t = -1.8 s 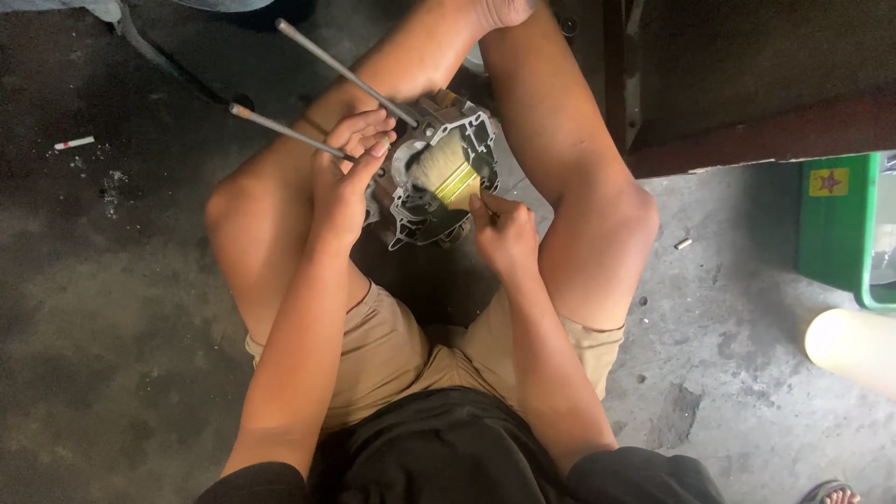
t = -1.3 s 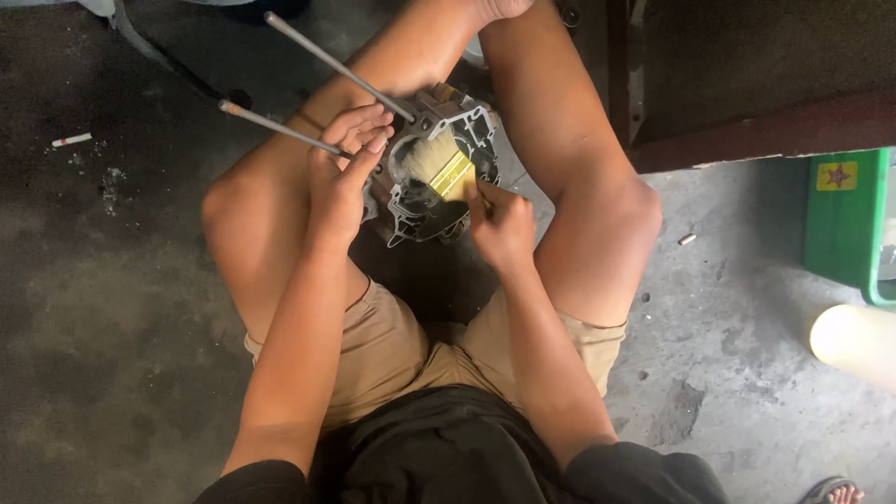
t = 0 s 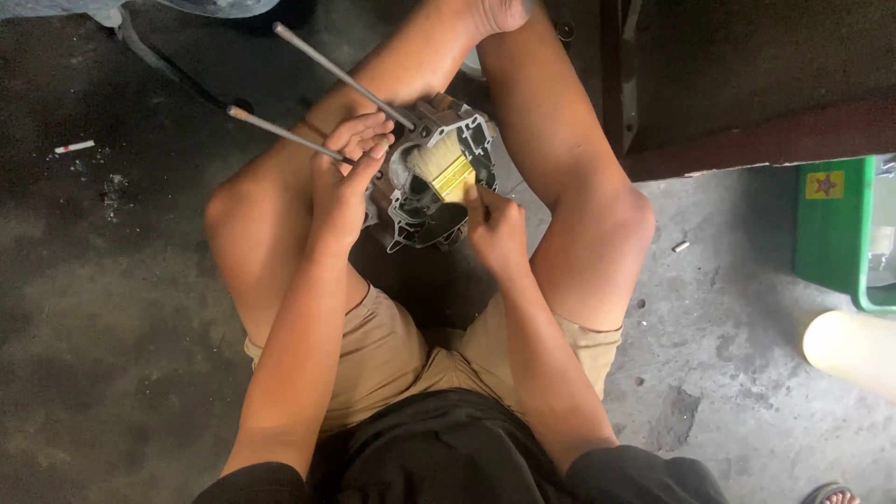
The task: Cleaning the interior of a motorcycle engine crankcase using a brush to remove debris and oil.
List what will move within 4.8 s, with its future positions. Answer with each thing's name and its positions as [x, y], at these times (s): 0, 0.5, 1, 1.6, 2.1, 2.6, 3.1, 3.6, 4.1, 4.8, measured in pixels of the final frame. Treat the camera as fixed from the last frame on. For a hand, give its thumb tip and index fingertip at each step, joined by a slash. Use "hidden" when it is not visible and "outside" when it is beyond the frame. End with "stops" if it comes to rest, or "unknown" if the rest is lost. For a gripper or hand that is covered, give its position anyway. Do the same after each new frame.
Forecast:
yellow paintbrush with wooden handle: [452, 178] [459, 191] [449, 206] [460, 177] [441, 190] [443, 195] [448, 192] [456, 187] [459, 181] [443, 197]
left hand: [387, 143]/[385, 115] [389, 144]/[387, 119] [387, 144]/[385, 118] [385, 142]/[385, 118] [366, 134]/[383, 115] [367, 135]/[382, 117] [369, 138]/[382, 119] [377, 139]/[385, 119] [384, 141]/[390, 119] [385, 143]/[391, 119]
right hand: [478, 187]/[476, 226] [484, 202]/[480, 231] [474, 217]/[476, 213] [481, 196]/[486, 186] [457, 207]/[467, 201] [459, 209]/[468, 204] [467, 209]/[472, 201] [475, 206]/[478, 197] [479, 199]/[481, 194] [462, 215]/[467, 204]

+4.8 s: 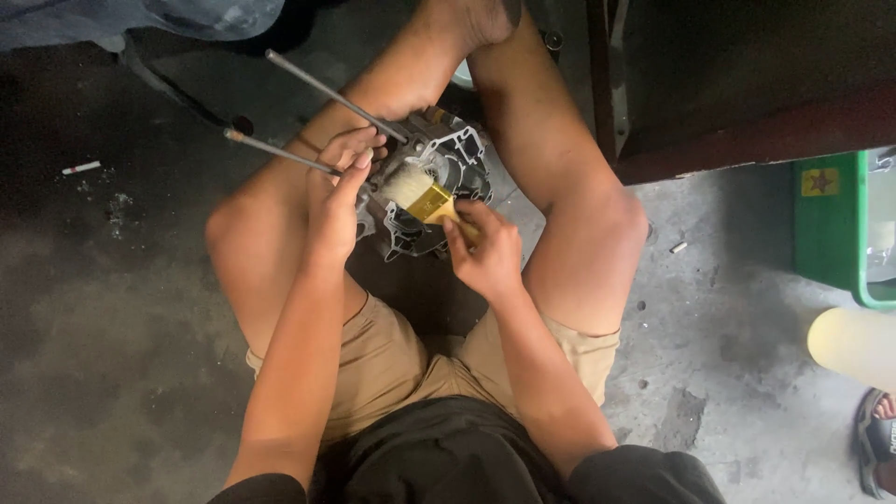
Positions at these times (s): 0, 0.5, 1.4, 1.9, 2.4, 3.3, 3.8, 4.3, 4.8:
yellow paintbrush with wooden handle: [430, 203] [434, 204] [450, 189] [454, 191] [452, 194] [440, 203] [432, 198] [376, 177] [343, 160]
metal engine crankcase with long studs: [424, 185] [417, 183] [406, 183] [404, 187] [405, 191] [405, 197] [388, 197] [366, 197] [351, 196]
left hand: [369, 153]/[375, 130] [363, 153]/[368, 131] [353, 161]/[317, 109] [258, 163]/[270, 95] [147, 154]/[213, 73] [211, 81]/[275, 77] [217, 72]/[263, 86] [217, 79]/[255, 79] [199, 78]/[242, 80]
right hand: [449, 220]/[453, 209] [454, 218]/[456, 209] [465, 206]/[475, 192] [466, 209]/[481, 189] [463, 213]/[478, 193] [454, 221]/[466, 201] [449, 221]/[459, 201] [413, 211]/[412, 197] [381, 201]/[376, 164]

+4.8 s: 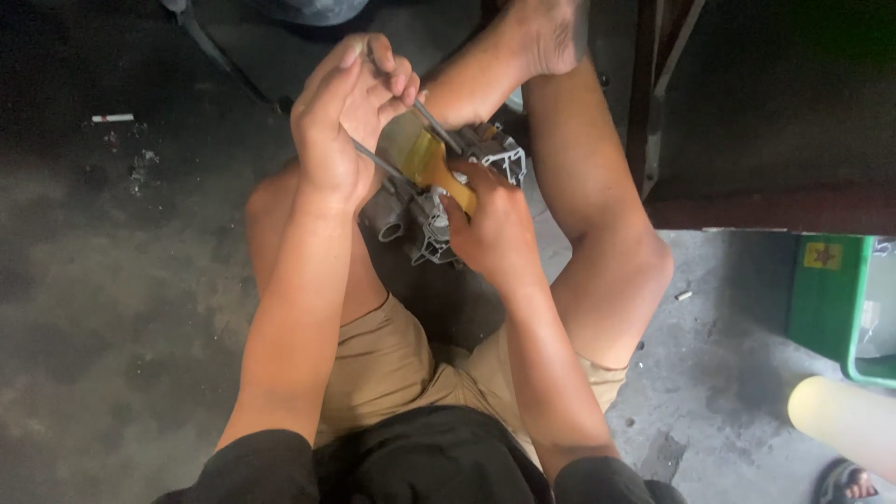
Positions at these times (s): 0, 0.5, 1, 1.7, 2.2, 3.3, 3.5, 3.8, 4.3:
yellow paintbrush with wooden handle: [424, 158] [435, 165] [478, 209] [455, 183] [491, 226] [458, 185] [482, 199] [497, 229] [464, 246]
metal engine crankcase with long studs: [452, 193] [454, 189] [459, 192] [464, 194] [476, 199] [487, 208] [499, 208] [477, 204] [455, 202]
left hand: [350, 60]/[382, 68] [353, 54]/[387, 65] [356, 66]/[388, 66] [396, 104]/[425, 98] [402, 110]/[430, 106] [421, 127]/[455, 116] [442, 105]/[476, 100] [377, 65]/[416, 57] [299, 59]/[338, 36]
right hand: [451, 204]/[453, 168] [465, 208]/[472, 185] [512, 248]/[517, 224] [484, 227]/[489, 197] [524, 270]/[529, 247] [484, 230]/[489, 198] [506, 245]/[517, 219] [525, 271]/[529, 247] [490, 286]/[497, 255]

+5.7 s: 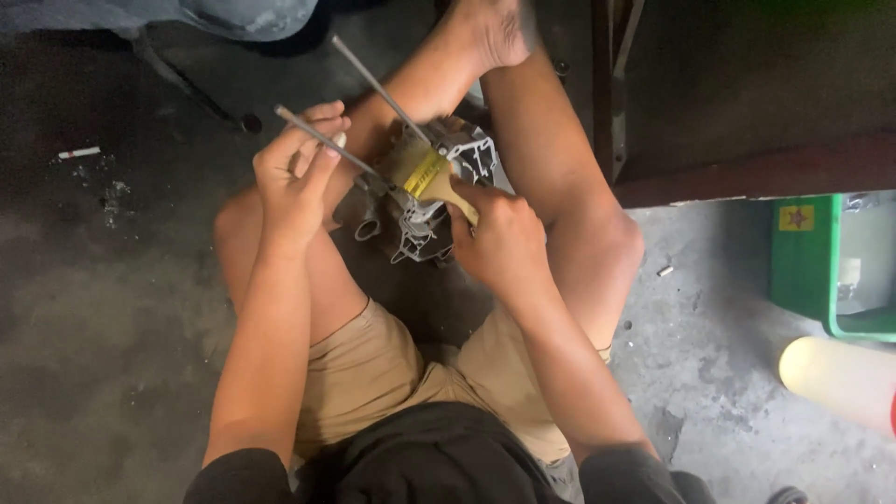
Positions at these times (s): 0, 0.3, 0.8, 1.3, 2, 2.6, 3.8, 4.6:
yellow paintbrush with wooden handle: [424, 174] [432, 183] [452, 198] [437, 176] [437, 181] [446, 189] [443, 177] [486, 242]
metal engine crankcase with long studs: [427, 189] [425, 190] [427, 189] [434, 193] [433, 189] [437, 188] [446, 193] [443, 185]
left hand: [341, 142]/[341, 121] [335, 165]/[343, 132] [339, 156]/[345, 145] [361, 155]/[364, 145] [356, 148]/[358, 138] [358, 143]/[360, 134] [411, 176]/[412, 174] [343, 136]/[340, 123]
right hand: [457, 212]/[454, 187] [465, 223]/[460, 197] [483, 238]/[479, 209] [472, 210]/[468, 186] [466, 221]/[463, 198] [476, 229]/[475, 203] [464, 215]/[466, 192] [507, 273]/[510, 251]

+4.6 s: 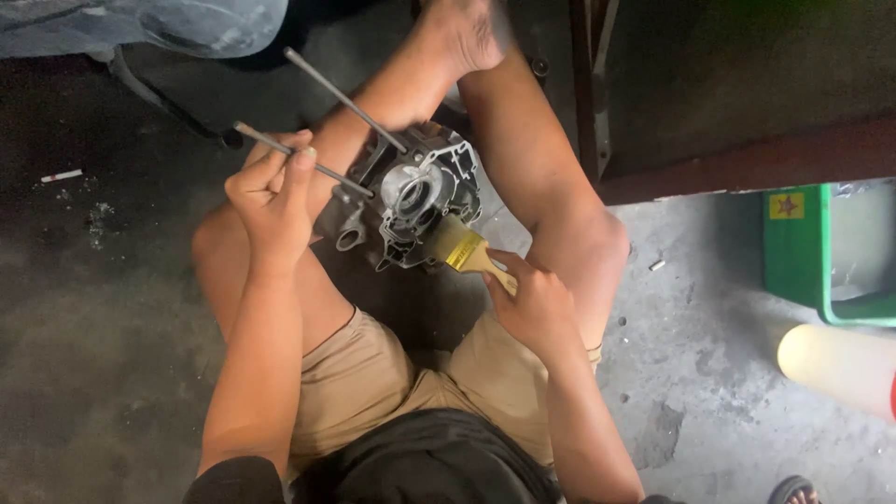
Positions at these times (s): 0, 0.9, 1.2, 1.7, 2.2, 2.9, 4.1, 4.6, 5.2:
yellow paintbrush with wooden handle: [465, 249] [427, 214] [420, 220] [419, 218] [419, 219] [417, 219] [451, 209] [417, 233] [440, 213]
left hand: [310, 156]/[307, 143] [341, 164]/[355, 158] [340, 164]/[355, 159] [339, 164]/[354, 157] [374, 179]/[367, 145] [359, 169]/[362, 102] [366, 136]/[371, 122] stops
right hand: [487, 278]/[490, 256] [433, 240]/[441, 230] [430, 244]/[437, 227] [429, 248]/[436, 229] [429, 250]/[437, 230] [429, 251]/[437, 227] [455, 238]/[458, 228] [430, 258]/[427, 240] [458, 245]/[450, 218]

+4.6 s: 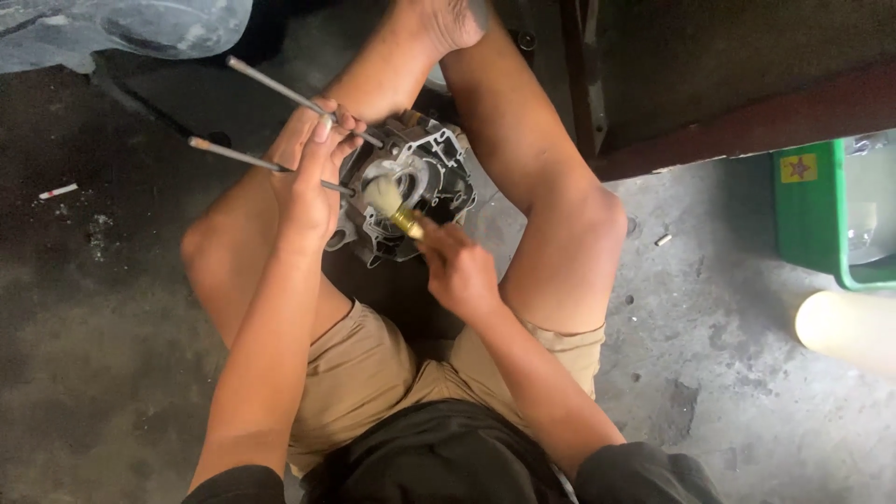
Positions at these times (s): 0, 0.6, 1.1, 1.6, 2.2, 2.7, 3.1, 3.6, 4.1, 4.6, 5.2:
yellow paintbrush with wooden handle: [405, 221] [427, 199] [439, 215] [431, 199] [433, 195] [431, 219] [408, 241] [414, 210] [424, 228] [450, 209] [406, 209]
right hand: [419, 247]/[415, 229] [448, 232]/[438, 204] [453, 247]/[457, 231] [444, 236]/[445, 201] [446, 225]/[444, 195] [452, 251]/[444, 238] [433, 261]/[425, 244] [433, 233]/[425, 224] [441, 247]/[441, 243] [469, 226]/[468, 236] [427, 237]/[423, 214]

